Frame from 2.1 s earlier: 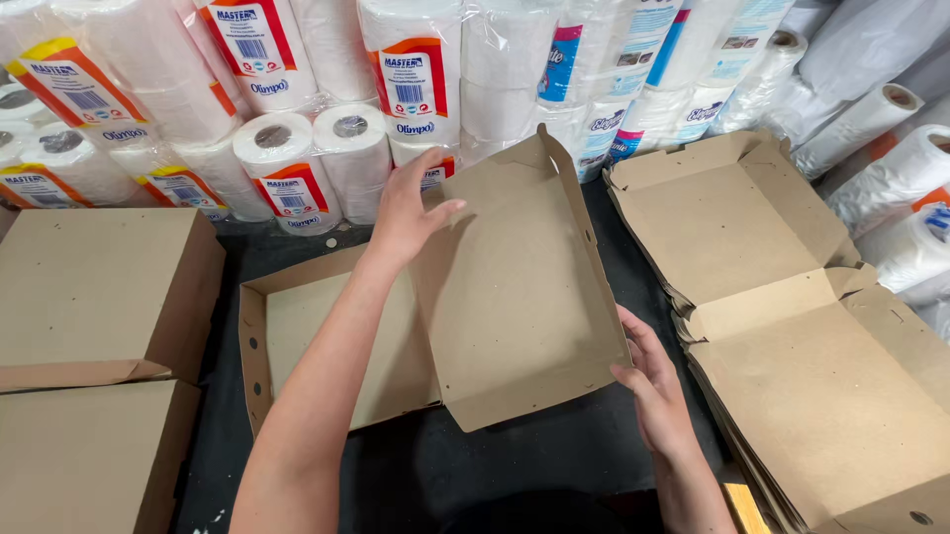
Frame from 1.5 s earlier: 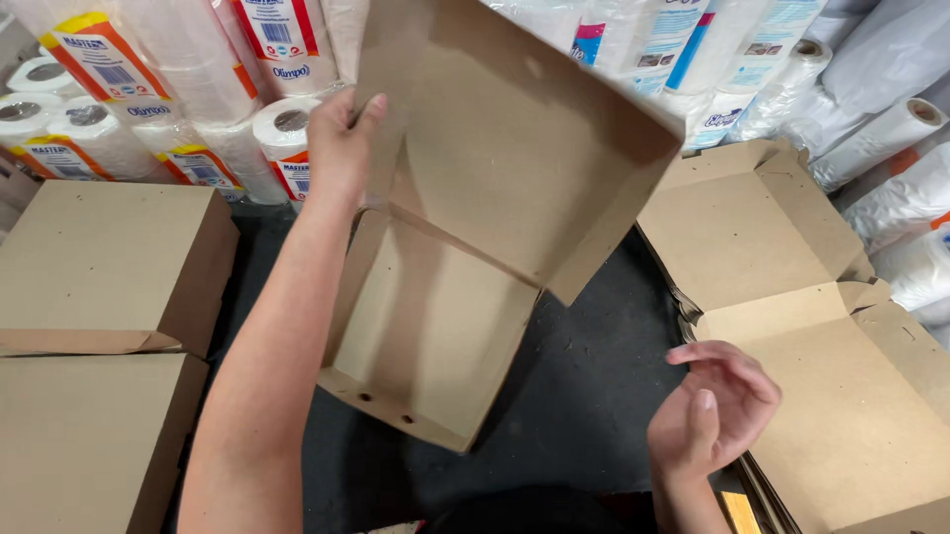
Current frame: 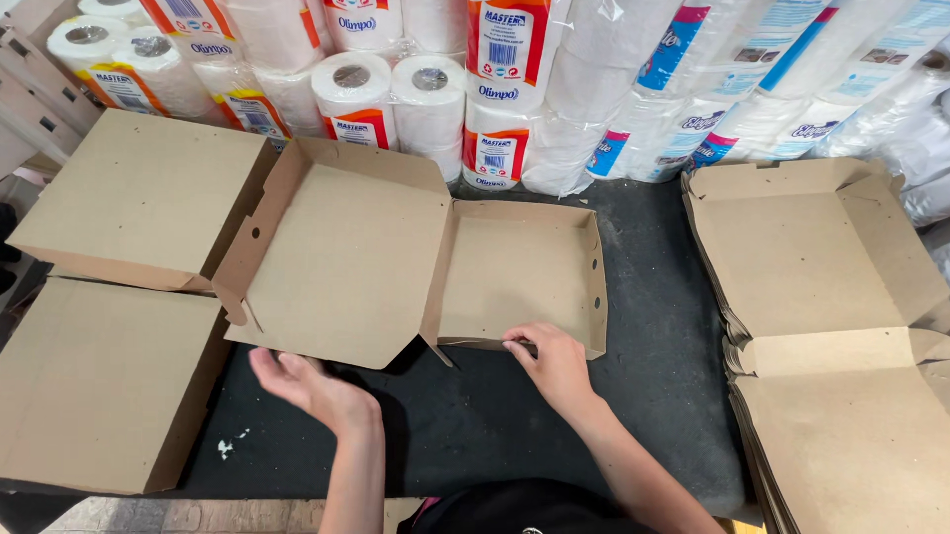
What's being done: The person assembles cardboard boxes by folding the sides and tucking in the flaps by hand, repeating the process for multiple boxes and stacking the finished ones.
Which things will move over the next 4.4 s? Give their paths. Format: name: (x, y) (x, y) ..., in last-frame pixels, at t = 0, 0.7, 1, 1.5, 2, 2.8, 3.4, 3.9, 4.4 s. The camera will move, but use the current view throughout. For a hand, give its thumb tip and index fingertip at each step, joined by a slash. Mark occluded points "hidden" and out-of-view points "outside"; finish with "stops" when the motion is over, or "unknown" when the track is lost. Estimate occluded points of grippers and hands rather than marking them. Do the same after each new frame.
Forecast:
brown cardboard pizza box: (430, 267) (434, 266) (435, 267) (437, 269) (519, 293) (530, 285) (532, 283) (534, 285) (526, 289)
left hand: (288, 347)/(264, 347) (435, 333)/(425, 336) (439, 333)/(431, 339) (451, 343)/(442, 341) (422, 392)/(437, 363) (369, 382)/(369, 373) (375, 375)/(369, 376) (389, 369)/(388, 375) (361, 340)/(342, 314)
right hand: (509, 344)/(504, 342) (512, 344)/(509, 341) (511, 344)/(505, 338) (518, 344)/(512, 321) (602, 370)/(598, 360) (515, 357)/(509, 353) (514, 355)/(510, 352) (507, 366)/(503, 368) (531, 386)/(523, 356)

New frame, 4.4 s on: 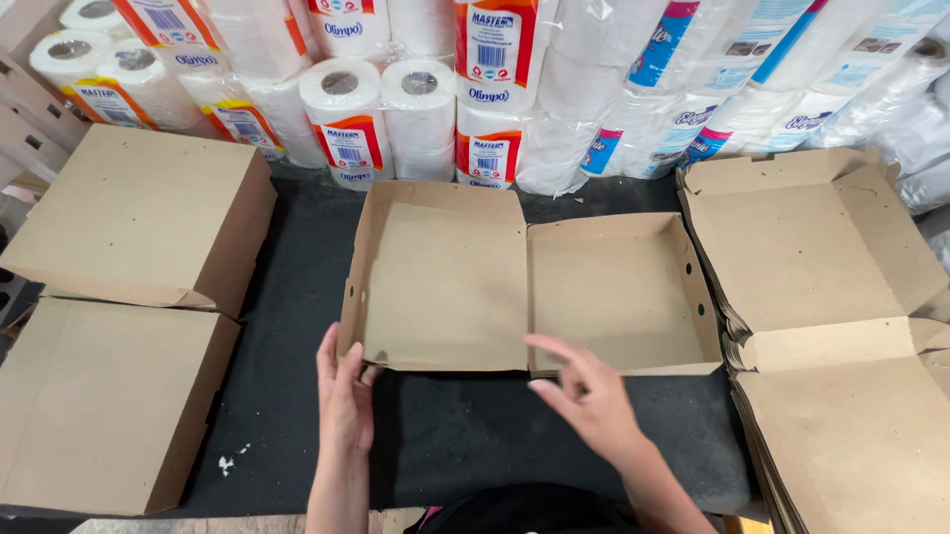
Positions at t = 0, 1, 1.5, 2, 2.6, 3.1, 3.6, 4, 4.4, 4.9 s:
brown cardboard pizza box: (522, 289) (483, 290) (482, 290) (471, 296) (474, 299) (482, 303) (480, 296) (490, 291) (486, 296) (453, 297)
left hand: (359, 348)/(339, 322) (383, 351)/(400, 282) (390, 362)/(370, 302) (349, 338)/(348, 295) (396, 346)/(386, 315) (412, 375)/(392, 340) (409, 371)/(382, 318) (432, 374)/(402, 319) (450, 389)/(426, 337) (410, 402)/(369, 356)
right hand: (531, 388)/(522, 358) (603, 354)/(571, 339) (609, 334)/(580, 308) (599, 332)/(588, 299) (564, 350)/(566, 319) (589, 352)/(576, 326) (598, 340)/(582, 299) (575, 339)/(594, 282) (586, 341)/(578, 315) (541, 335)/(543, 326)

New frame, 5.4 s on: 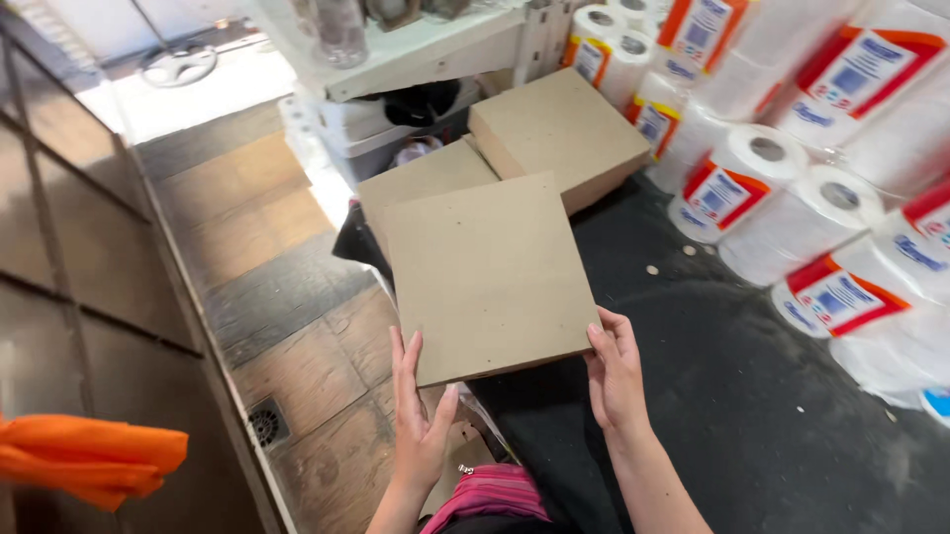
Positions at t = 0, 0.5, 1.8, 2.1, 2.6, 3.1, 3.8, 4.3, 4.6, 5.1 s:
brown cardboard pizza box: (490, 277) (399, 262) (450, 202) stops
left hand: (453, 389)/(421, 337) (388, 388)/(342, 341) (448, 421)/(465, 428) (655, 424)/(667, 438) outside outside outside outside outside outside
right hand: (594, 328)/(594, 312) (498, 297)/(497, 270) (710, 471)/(708, 444) outside outside outside outside outside outside outside

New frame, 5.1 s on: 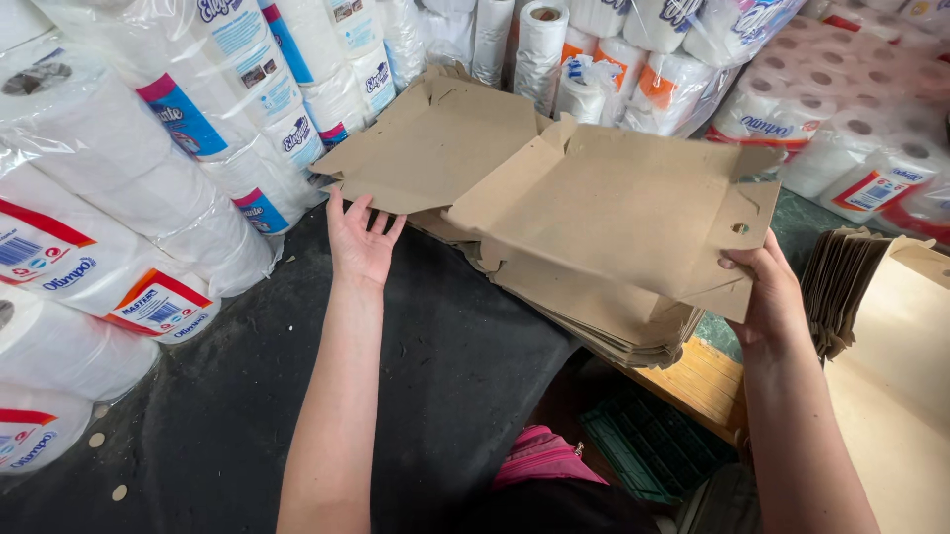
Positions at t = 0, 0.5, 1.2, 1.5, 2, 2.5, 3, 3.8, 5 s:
brown cardboard pizza box: (505, 181) (517, 154) (451, 183) (284, 272) (246, 303) (243, 313) (231, 325) stops
left hand: (333, 188)/(371, 186) (349, 209)/(376, 208) (231, 253)/(239, 216) outside outside (258, 403)/(259, 396) (391, 465)/(343, 439) (337, 419)/(307, 401) (264, 528)/(265, 526)
right hand: (730, 262)/(731, 219) (747, 263)/(769, 189) (721, 262)/(739, 225) (500, 322)/(508, 281) (441, 358)/(438, 357) (424, 375)/(416, 364) (439, 360)/(412, 343) (409, 345)/(391, 344) (321, 448)/(326, 443)

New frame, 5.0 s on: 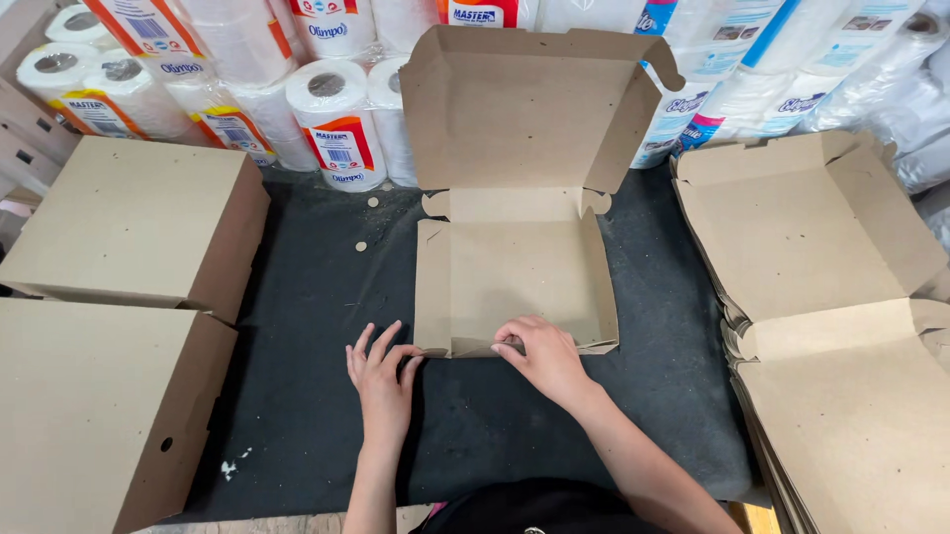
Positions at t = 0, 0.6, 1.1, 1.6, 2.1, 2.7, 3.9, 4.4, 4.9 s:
brown cardboard pizza box: (515, 205) (520, 199) (516, 224) (521, 229) (590, 254) (580, 257) (470, 288) (443, 289) (441, 287)
left hand: (419, 357)/(421, 357) (475, 343)/(466, 349) (393, 351)/(391, 343) (509, 380)/(524, 333) (482, 334)/(487, 298) (485, 335)/(488, 297) (380, 357)/(372, 356) (474, 398)/(491, 347) (485, 346)/(488, 344)
right hand: (496, 347)/(501, 348) (503, 348)/(504, 342) (608, 268)/(651, 233) (627, 242)/(617, 255) (665, 331)/(662, 332) (579, 320)/(577, 319) (565, 380)/(566, 385) (628, 366)/(674, 296) (660, 346)/(661, 340)

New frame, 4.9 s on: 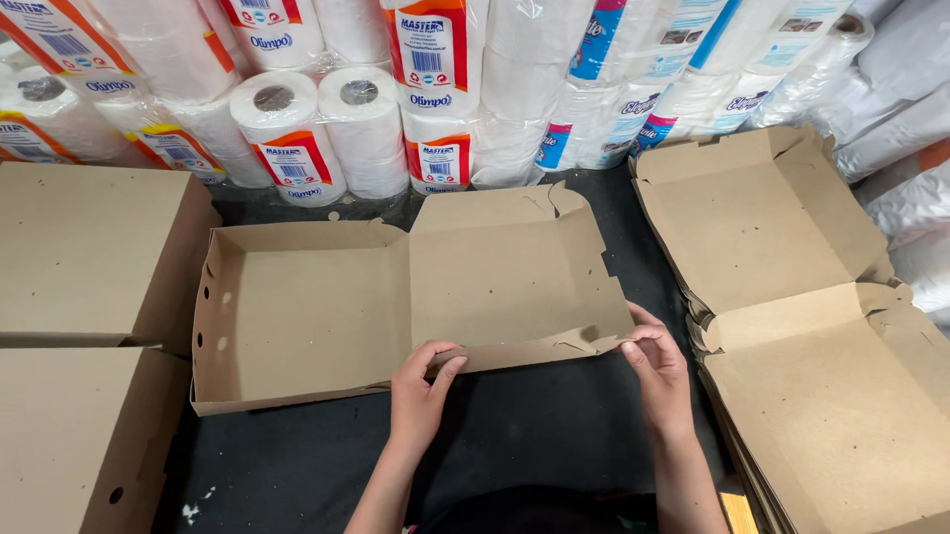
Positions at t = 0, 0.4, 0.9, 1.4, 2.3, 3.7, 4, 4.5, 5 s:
brown cardboard pizza box: (411, 300) (409, 300) (410, 297) (407, 299) (454, 238) (410, 267) (413, 274) (418, 277) (430, 263)
left hand: (461, 356)/(463, 354) (461, 359)/(466, 360) (463, 363)/(469, 367) (470, 320)/(474, 316) (330, 106)/(329, 106) (428, 352)/(422, 322) (417, 351)/(411, 349) (425, 345)/(421, 347) (447, 339)/(442, 336)
right hand: (632, 344)/(633, 338) (590, 348)/(591, 344) (575, 356)/(586, 365) (578, 330)/(590, 304) (610, 370)/(598, 354) (498, 332)/(499, 333) (499, 326)/(500, 328) (502, 325)/(503, 329) (491, 336)/(502, 329)

